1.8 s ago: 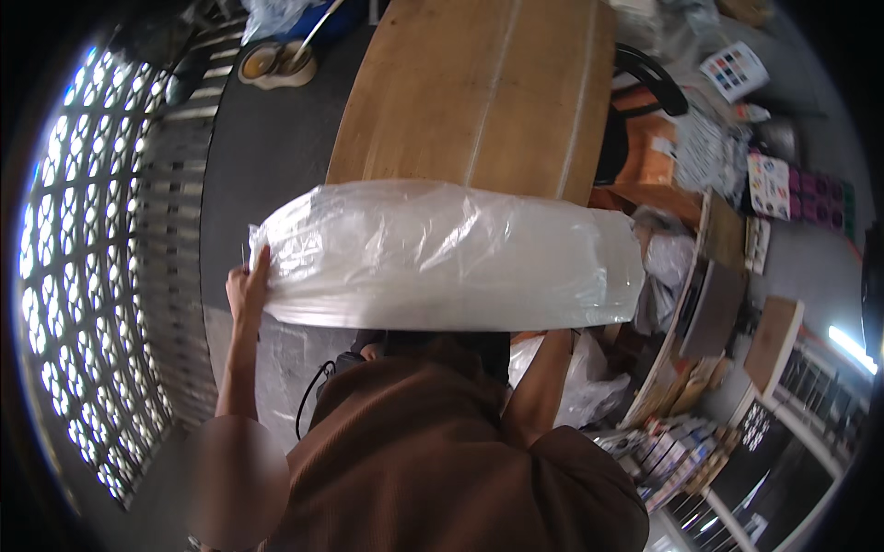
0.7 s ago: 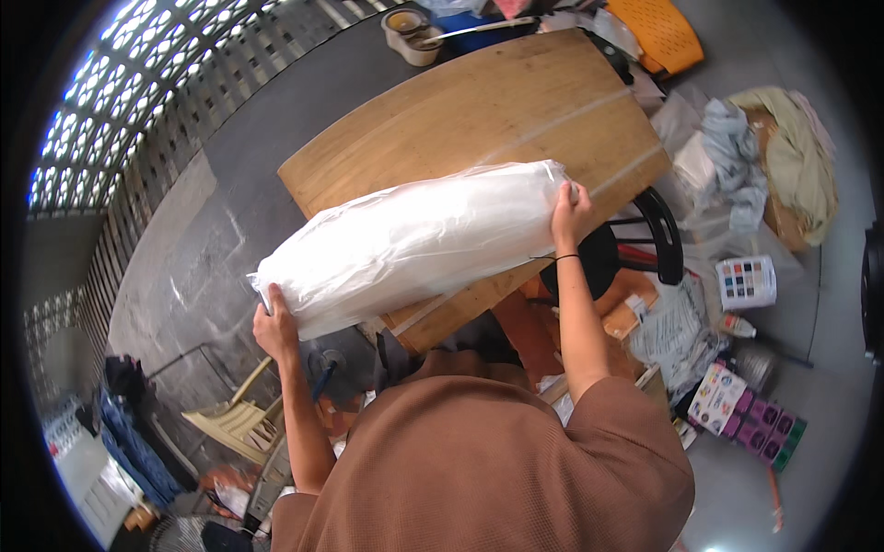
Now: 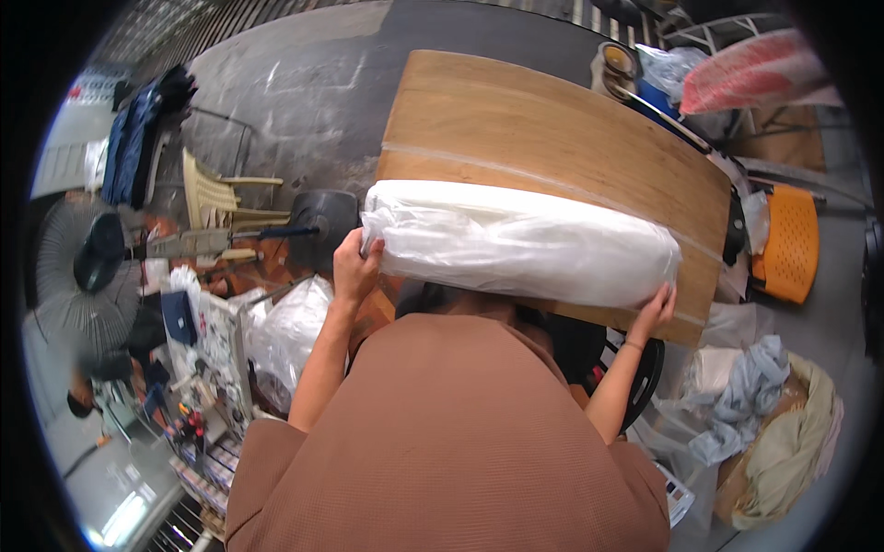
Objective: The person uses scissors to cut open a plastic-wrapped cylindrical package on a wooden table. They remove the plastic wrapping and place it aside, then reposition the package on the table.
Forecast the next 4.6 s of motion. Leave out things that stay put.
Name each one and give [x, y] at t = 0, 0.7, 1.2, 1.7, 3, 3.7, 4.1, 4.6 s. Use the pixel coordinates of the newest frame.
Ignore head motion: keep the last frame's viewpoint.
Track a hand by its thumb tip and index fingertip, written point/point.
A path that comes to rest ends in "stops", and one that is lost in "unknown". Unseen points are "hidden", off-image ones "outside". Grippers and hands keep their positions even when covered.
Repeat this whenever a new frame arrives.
white cylindrical roll: [518, 246] [512, 239] [504, 241] [506, 229] [495, 227] [492, 227] [496, 233] [501, 232]
clear plastic wrapping: [518, 246] [497, 244] [484, 238] [499, 228] [491, 224] [497, 222] [505, 225] [510, 223]
black-handled scissors: [365, 246] [359, 270] [365, 275] [367, 235] [357, 262] [354, 257] [352, 254] [363, 254]
left hand: [379, 238]/[371, 234] [371, 259]/[370, 252] [369, 271]/[372, 264] [377, 222]/[369, 233] [378, 206]/[381, 231] [383, 214]/[383, 210] [379, 209]/[380, 215] [377, 208]/[385, 215]
right hand: [667, 283]/[670, 276] [543, 269]/[542, 254] [395, 284]/[399, 256] [403, 244]/[398, 201] [384, 217]/[370, 191] [381, 219]/[376, 194] stops

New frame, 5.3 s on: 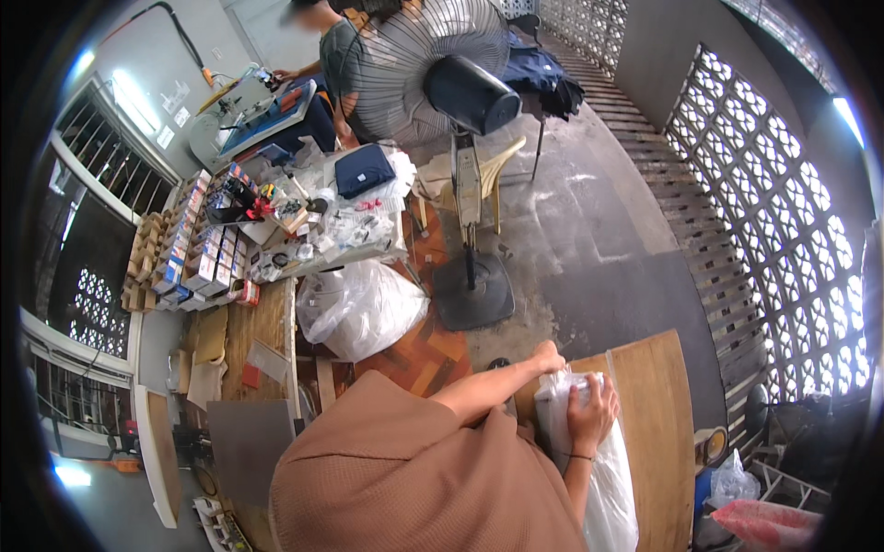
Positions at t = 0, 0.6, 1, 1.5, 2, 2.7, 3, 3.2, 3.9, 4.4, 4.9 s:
white cylindrical roll: [599, 469] [595, 478] [599, 479] [600, 474] [601, 475] [607, 473] [599, 482] [599, 482] [599, 482] [599, 482] [587, 483]
clear plastic wrapping: [601, 466] [596, 475] [602, 476] [606, 471] [607, 472] [612, 472] [607, 475] [616, 482] [619, 482] [600, 468] [609, 493]
black-handled scissors: [515, 372] [510, 371] [523, 368] [524, 368] [493, 371] [512, 361] [546, 341] [576, 322] [593, 338] [530, 321] [535, 315]
left hand: [561, 366]/[550, 359] [534, 357]/[525, 360] [542, 350]/[564, 346] [566, 357]/[567, 354] [537, 357]/[539, 359] [553, 357]/[553, 357] [563, 355]/[561, 355] [591, 351]/[588, 353] [609, 369]/[601, 369] [570, 318]/[560, 317] [574, 309]/[568, 306]
right hand: [576, 389]/[591, 377] [578, 388]/[592, 376] [582, 388]/[596, 374] [589, 388]/[600, 374] [591, 387]/[602, 375] [581, 401]/[601, 380] [617, 394]/[614, 394] [639, 388]/[635, 392] [648, 428]/[649, 426] [637, 474]/[644, 473] [617, 549]/outside

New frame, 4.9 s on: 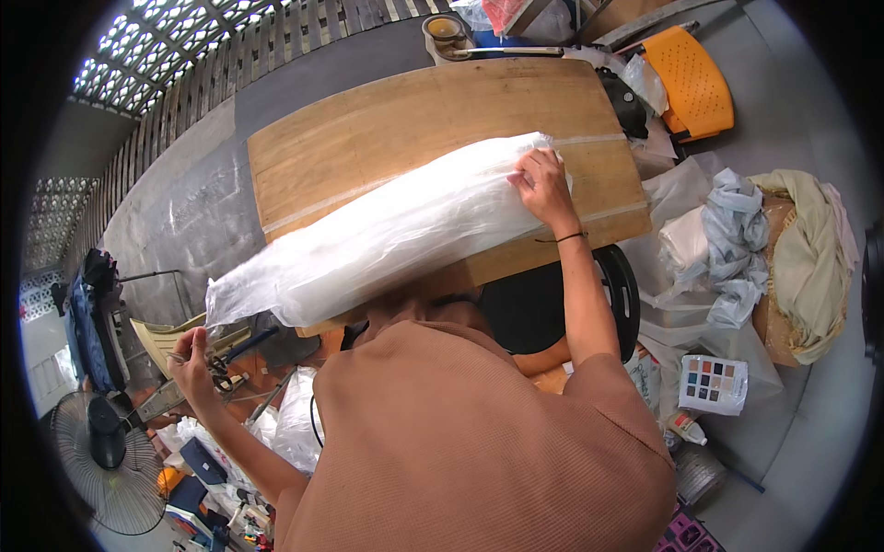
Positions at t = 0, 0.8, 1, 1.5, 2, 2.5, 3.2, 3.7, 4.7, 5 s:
clear plastic wrapping: [401, 228] [338, 242] [313, 246] [282, 272] [268, 283] [254, 286] [260, 285] [276, 276] [333, 276] [383, 237]
black-handled scissors: [214, 370] [241, 369] [227, 353] [247, 365] [260, 370] [275, 344] [291, 266] [291, 275] [581, 272] [669, 188]
left hand: [198, 331]/[201, 331] [211, 321]/[217, 312] [196, 313]/[204, 303] [200, 297]/[205, 290] [218, 276]/[219, 278] [219, 279]/[225, 279] [147, 280]/[138, 251] [271, 293]/[265, 285] [226, 292]/[222, 296] [205, 285]/[205, 291]
right hand: [513, 177]/[523, 170] [266, 368]/[255, 356] [247, 358]/[239, 338] [241, 385]/[244, 360] [257, 397]/[252, 365] [248, 341]/[264, 318] [260, 272]/[276, 250] [262, 282]/[274, 259] [529, 243]/[575, 240] [639, 173]/[661, 172]

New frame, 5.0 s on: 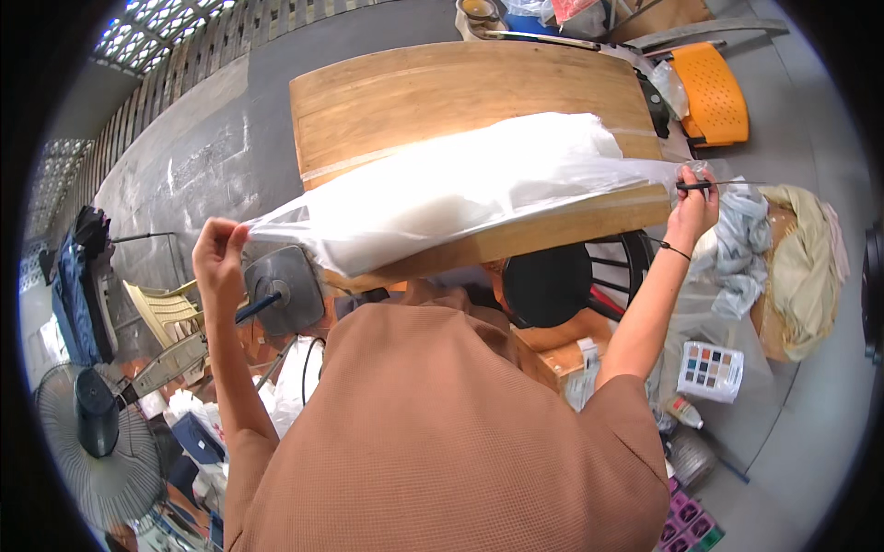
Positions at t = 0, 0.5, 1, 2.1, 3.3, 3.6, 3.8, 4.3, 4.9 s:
clear plastic wrapping: [477, 186] [536, 174] [506, 192] [536, 168] [577, 176] [569, 165] [574, 164] [573, 162] [582, 164]
black-handled scissors: [707, 185] [719, 174] [684, 192] [644, 189] [656, 245] [599, 234] [592, 196] [605, 203] [606, 190]
left hand: [241, 227]/[240, 235] [225, 227]/[228, 235] [399, 236]/[399, 227] [552, 166]/[563, 132] [611, 118]/[603, 130] [583, 113]/[573, 116] [579, 115]/[574, 118] [573, 107]/[570, 110] [578, 114]/[577, 115]
right hand: [684, 168]/[701, 171] [709, 163]/[719, 164] [677, 188]/[680, 184] [643, 199]/[649, 194] [672, 264]/[638, 237] [628, 251]/[567, 239] [602, 202]/[564, 189] [615, 214]/[584, 204] [615, 194]/[585, 183]

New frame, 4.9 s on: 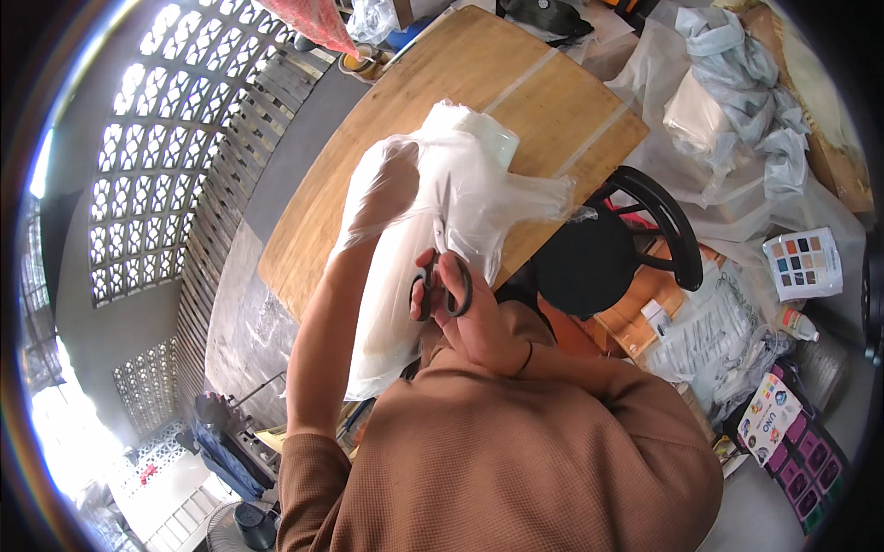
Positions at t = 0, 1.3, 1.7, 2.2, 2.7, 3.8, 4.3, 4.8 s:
clear plastic wrapping: [456, 200] [448, 187] [415, 189] [406, 182] [431, 189] [452, 197] [447, 204] [443, 200]
black-handled scissors: [442, 255] [455, 209] [446, 183] [457, 229] [484, 204] [477, 191] [490, 189] [487, 160]
left hand: [406, 163]/[411, 162] [397, 152]/[400, 153] [393, 135]/[396, 141] [317, 48]/[333, 44] [421, 150]/[424, 128] [448, 158]/[458, 150] [409, 138]/[419, 146] [421, 146]/[429, 154]
right hand: [447, 258]/[417, 268] [465, 203]/[434, 218] [449, 173]/[430, 195] [458, 205]/[436, 228] [492, 203]/[458, 221] [466, 191]/[457, 198] [495, 187]/[473, 197] [490, 155]/[470, 170]

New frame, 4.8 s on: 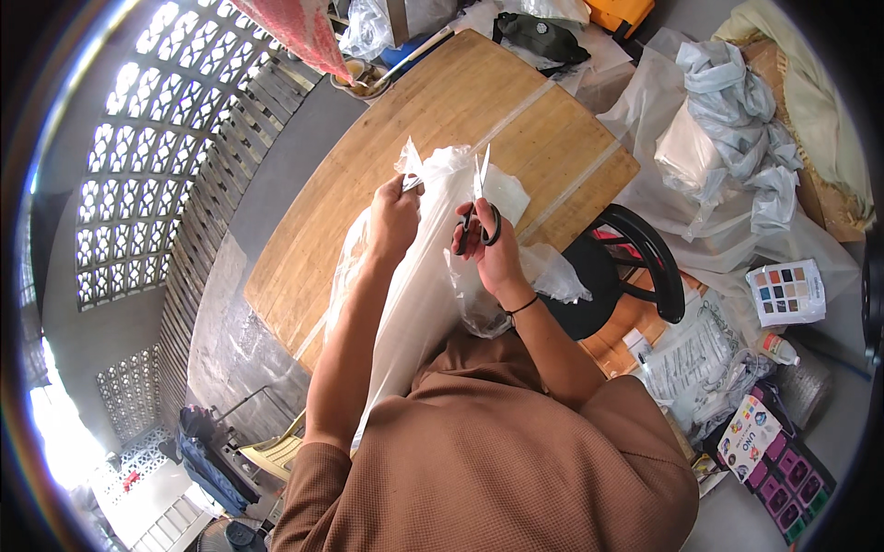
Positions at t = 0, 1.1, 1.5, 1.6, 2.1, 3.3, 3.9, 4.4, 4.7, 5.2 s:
white cylindrical roll: [428, 276] [428, 276] [371, 318] [375, 316] [372, 346] [373, 331] [398, 306] [401, 299] [405, 293] [388, 311]
clear plastic wrapping: [431, 235] [399, 230] [347, 257] stops
black-handled scissors: [478, 201] [526, 179] [550, 172] [560, 167] [563, 155] [555, 180] stops
left hand: [413, 185]/[420, 194] [366, 186]/[346, 165] [448, 233]/[414, 204] [462, 232]/[422, 196] [400, 273]/[368, 263] [375, 296]/[352, 294] [328, 357]/[336, 354] [315, 352]/[336, 350] [331, 350]/[343, 346] [349, 304]/[360, 311]
right hand: [483, 200]/[461, 213] [503, 201]/[516, 189] [541, 176]/[539, 166] [556, 170]/[555, 161] [561, 152]/[560, 142] [437, 185]/[430, 166] [541, 153]/[536, 152] [523, 180]/[526, 174] [542, 169]/[542, 159] [382, 240]/[398, 224]

